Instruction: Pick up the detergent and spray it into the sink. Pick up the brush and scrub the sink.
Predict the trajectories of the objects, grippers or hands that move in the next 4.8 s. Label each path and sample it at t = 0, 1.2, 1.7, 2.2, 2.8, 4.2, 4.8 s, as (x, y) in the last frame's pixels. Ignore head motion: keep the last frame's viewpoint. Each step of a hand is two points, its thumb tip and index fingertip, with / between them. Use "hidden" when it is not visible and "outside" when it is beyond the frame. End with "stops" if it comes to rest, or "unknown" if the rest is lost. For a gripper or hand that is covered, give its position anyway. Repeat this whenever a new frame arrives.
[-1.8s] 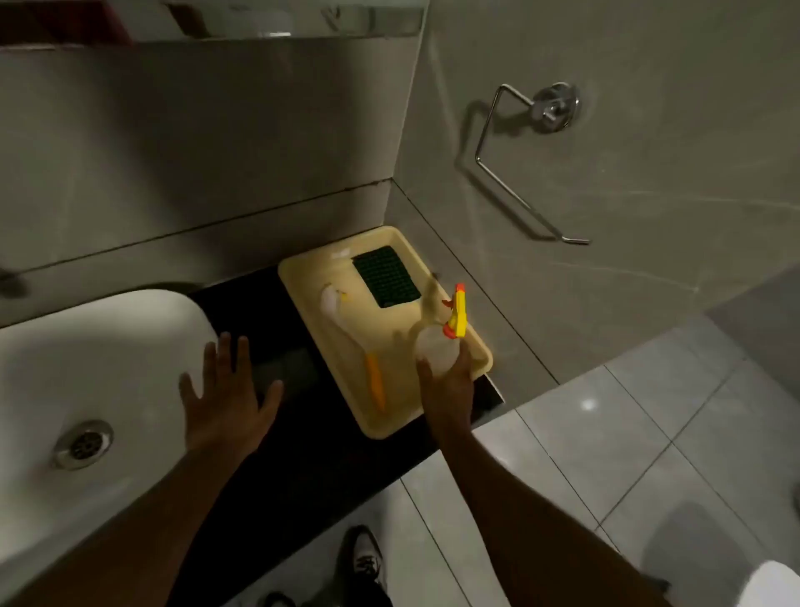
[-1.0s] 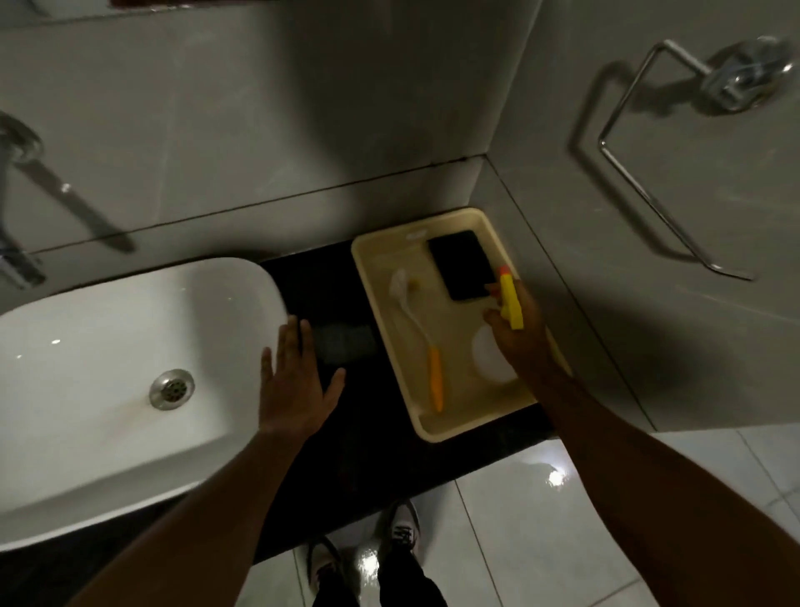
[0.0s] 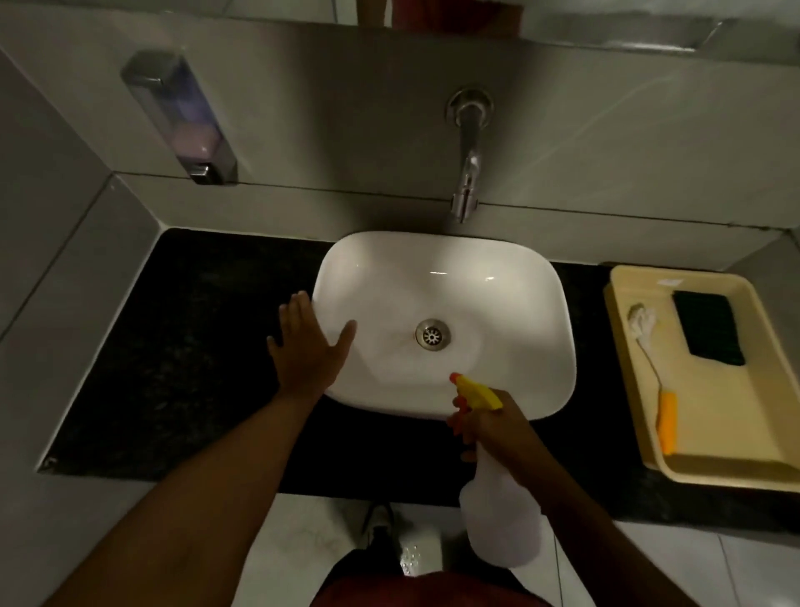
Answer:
white spray bottle with yellow and red trigger: (496, 488) (471, 464) (476, 465) (639, 450) (524, 428) (750, 440) (706, 428)
left hand: (353, 323)/(301, 297) (368, 332)/(333, 294) (366, 328)/(332, 293) (361, 321)/(328, 293) (355, 317)/(319, 286) (651, 389)/(610, 345) (713, 424)/(661, 373)
right hand: (459, 424)/(447, 379) (443, 372)/(438, 368) (447, 367)/(451, 373) (565, 349)/(579, 351) (448, 359)/(434, 360) outside (778, 413)/outside

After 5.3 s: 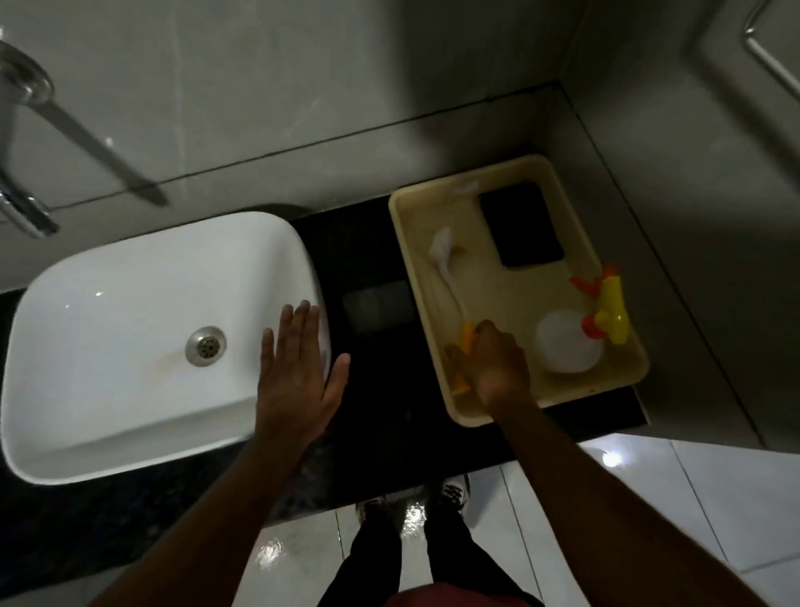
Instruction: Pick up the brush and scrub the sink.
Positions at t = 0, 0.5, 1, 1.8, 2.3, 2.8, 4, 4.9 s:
white scrub brush with orange handle: (459, 308) (476, 315) (299, 370) (160, 384) (184, 370) (239, 313) (226, 335) (213, 367)
left hand: (341, 354)/(306, 311) (345, 357)/(299, 305) (44, 440)/outside outside outside outside outside outside
right hand: (449, 345)/(474, 344) (469, 362)/(476, 355) (286, 405)/(315, 428) (138, 387)/(176, 384) (170, 375)/(199, 383) (218, 321)/(244, 336) (206, 347)/(238, 354) (193, 382)/(218, 386)

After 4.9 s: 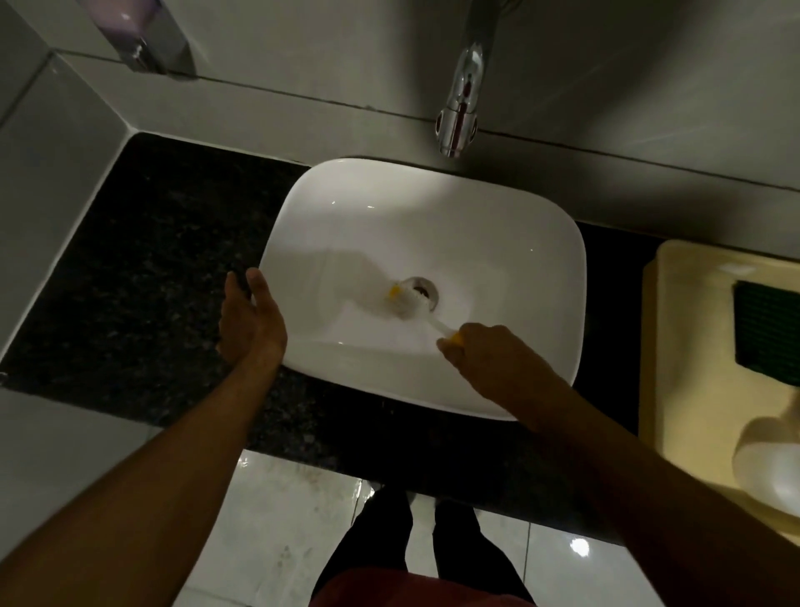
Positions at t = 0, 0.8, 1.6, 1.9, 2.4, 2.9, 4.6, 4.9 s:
white scrub brush with orange handle: (440, 327) (355, 350) (547, 406) (381, 388) (361, 228) (599, 304) (438, 328) (490, 330)
left hand: (245, 271)/(226, 273) (240, 273)/(240, 273) (235, 280)/(240, 281) (220, 269)/(286, 275) (251, 274)/(244, 273) (259, 279)/(235, 264) (256, 273)/(235, 263) (356, 203)/(325, 173)
right hand: (441, 338)/(468, 356) (359, 356)/(387, 374) (557, 419)/(586, 434) (386, 395)/(422, 414) (356, 241)/(378, 254) (607, 328)/(634, 339) (438, 338)/(454, 367) (493, 337)/(506, 377)

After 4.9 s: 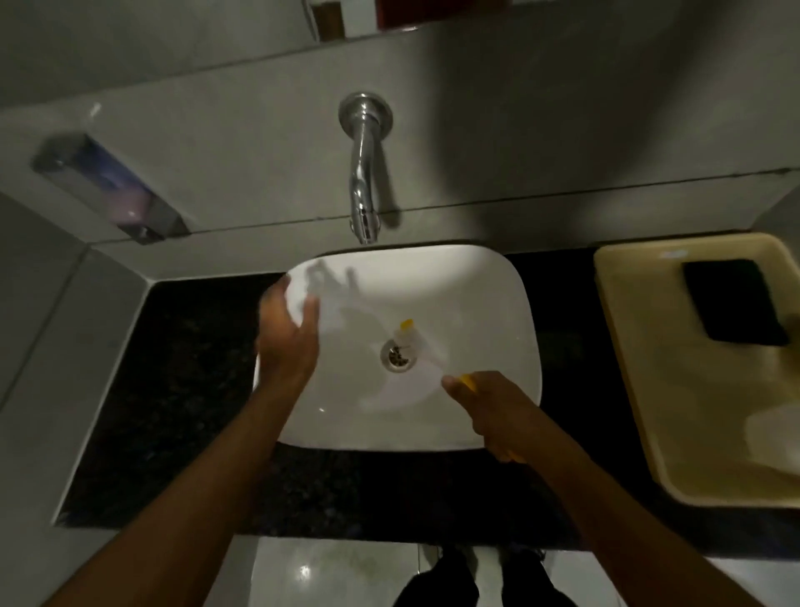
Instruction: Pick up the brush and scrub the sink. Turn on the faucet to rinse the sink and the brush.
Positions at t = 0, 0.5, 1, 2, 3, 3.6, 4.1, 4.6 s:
white scrub brush with orange handle: (441, 368) (439, 372) (436, 358) (436, 350) (438, 349) (439, 352) (500, 365) (604, 395)
left hand: (310, 296)/(285, 281) (400, 186)/(361, 205) (389, 166)/(354, 121) (421, 202)/(375, 126) (415, 198)/(367, 128) (374, 224)/(364, 230) (382, 218)/(355, 233) (397, 225)/(359, 230)
right hand: (445, 373)/(466, 405) (446, 370)/(449, 402) (439, 349)/(444, 381) (441, 343)/(452, 375) (444, 340)/(456, 372) (447, 346)/(453, 380) (512, 401)/(532, 389) (613, 448)/(614, 461)

